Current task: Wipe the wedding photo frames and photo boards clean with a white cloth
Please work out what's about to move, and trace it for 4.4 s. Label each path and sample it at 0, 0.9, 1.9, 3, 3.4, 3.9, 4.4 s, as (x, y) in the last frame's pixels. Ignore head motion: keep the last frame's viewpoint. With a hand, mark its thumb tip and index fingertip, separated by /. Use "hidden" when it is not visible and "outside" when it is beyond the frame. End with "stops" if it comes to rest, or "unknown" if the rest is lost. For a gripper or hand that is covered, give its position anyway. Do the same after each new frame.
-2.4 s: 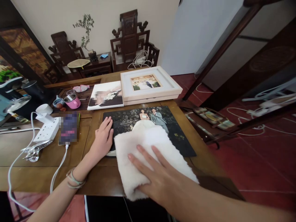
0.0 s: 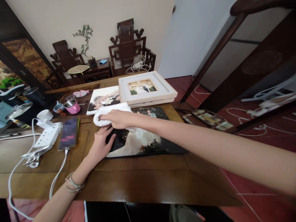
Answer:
white folded cloth: (114, 115) (160, 135) (172, 145) (163, 125) (166, 128) (155, 125) (159, 150)
left hand: (115, 134)/(117, 127) (115, 132)/(113, 123) stops
right hand: (115, 121)/(102, 123) (176, 153)/(152, 154) (193, 161)/(169, 166) (180, 138)/(156, 142) (180, 145)/(159, 148) (168, 140)/(146, 141) (165, 175)/(145, 172)

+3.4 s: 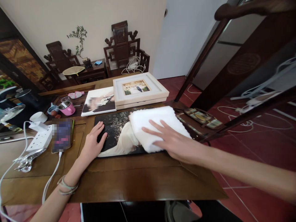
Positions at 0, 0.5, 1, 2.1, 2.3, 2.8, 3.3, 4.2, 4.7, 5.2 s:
white folded cloth: (157, 128) (147, 124) (151, 149) (135, 138) (129, 116) (139, 157) (124, 122) (121, 132) (131, 127) (121, 116)
left hand: (107, 133)/(106, 125) (107, 133)/(106, 125) (107, 133)/(106, 125) (104, 132)/(106, 125) (102, 132)/(106, 125) (102, 133)/(106, 125) (101, 133)/(106, 124) (96, 129)/(99, 120) (105, 133)/(106, 125) (105, 134)/(107, 128)
right hand: (170, 143)/(151, 147) (159, 138)/(139, 141) (157, 172)/(138, 170) (143, 157)/(123, 157) (134, 131)/(116, 129) (138, 184)/(125, 180) (124, 137)/(111, 135) (120, 151)/(109, 149) (141, 140)/(119, 140) (126, 126)/(111, 126)

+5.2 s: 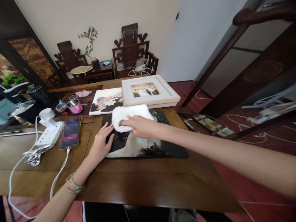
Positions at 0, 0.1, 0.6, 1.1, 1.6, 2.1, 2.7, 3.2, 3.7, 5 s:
white folded cloth: (131, 117) (145, 117) (167, 134) (160, 113) (176, 161) (163, 116) (160, 136) (159, 141) (148, 120) (150, 161)
right hand: (136, 128)/(120, 126) (152, 128)/(134, 126) (181, 152)/(160, 153) (172, 126)/(153, 128) (197, 185)/(172, 185) (175, 129)/(155, 130) (174, 154)/(153, 156) (169, 166)/(148, 163) (156, 135)/(137, 133) (153, 192)/(133, 184)

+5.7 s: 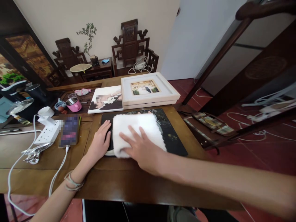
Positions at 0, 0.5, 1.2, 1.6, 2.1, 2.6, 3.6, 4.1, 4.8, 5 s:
white folded cloth: (137, 134) (143, 123) (145, 136) (117, 115) (149, 116) (166, 157) (183, 154) (162, 112) (162, 127) (160, 112)
left hand: (110, 132)/(113, 123) (110, 131)/(113, 122) (112, 131)/(113, 122) (113, 132)/(116, 131) (113, 133)/(114, 125) stops
right hand: (137, 158)/(121, 151) (143, 141)/(127, 134) (154, 154)/(130, 155) (117, 125)/(104, 126) (157, 127)/(140, 128) (178, 180)/(166, 184) (203, 175)/(192, 185) (175, 126)/(155, 126) (177, 144)/(155, 145) (172, 127)/(152, 127)

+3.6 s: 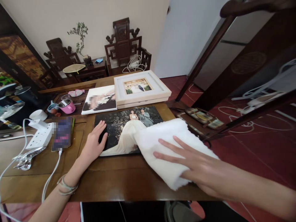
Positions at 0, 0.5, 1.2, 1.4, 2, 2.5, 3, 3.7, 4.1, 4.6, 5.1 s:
white folded cloth: (174, 150) (153, 110) (154, 125) (152, 110) (145, 141) (143, 130) (139, 120) (141, 145) (136, 114) (139, 149) (136, 121)
right hand: (192, 170)/(183, 180) (167, 123)/(148, 124) (169, 141)/(148, 143) (163, 124)/(145, 126) (162, 160)/(142, 166) (152, 149)/(133, 149) (148, 135)/(129, 136) (153, 166)/(132, 168) (141, 128)/(124, 126) (150, 167)/(136, 173) (141, 137)/(124, 136)

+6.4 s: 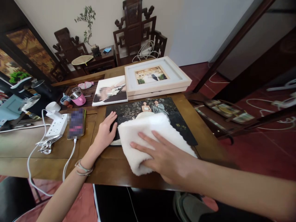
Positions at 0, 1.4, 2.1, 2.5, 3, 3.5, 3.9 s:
white folded cloth: (152, 141) (123, 105) (170, 134) (170, 99) (173, 131) (168, 103) (177, 135)
right hand: (156, 166)/(139, 163) (125, 116)/(111, 116) (187, 151)/(167, 157) (182, 114)/(160, 114) (185, 150)/(166, 153) (181, 119)/(160, 121) (198, 154)/(174, 158)

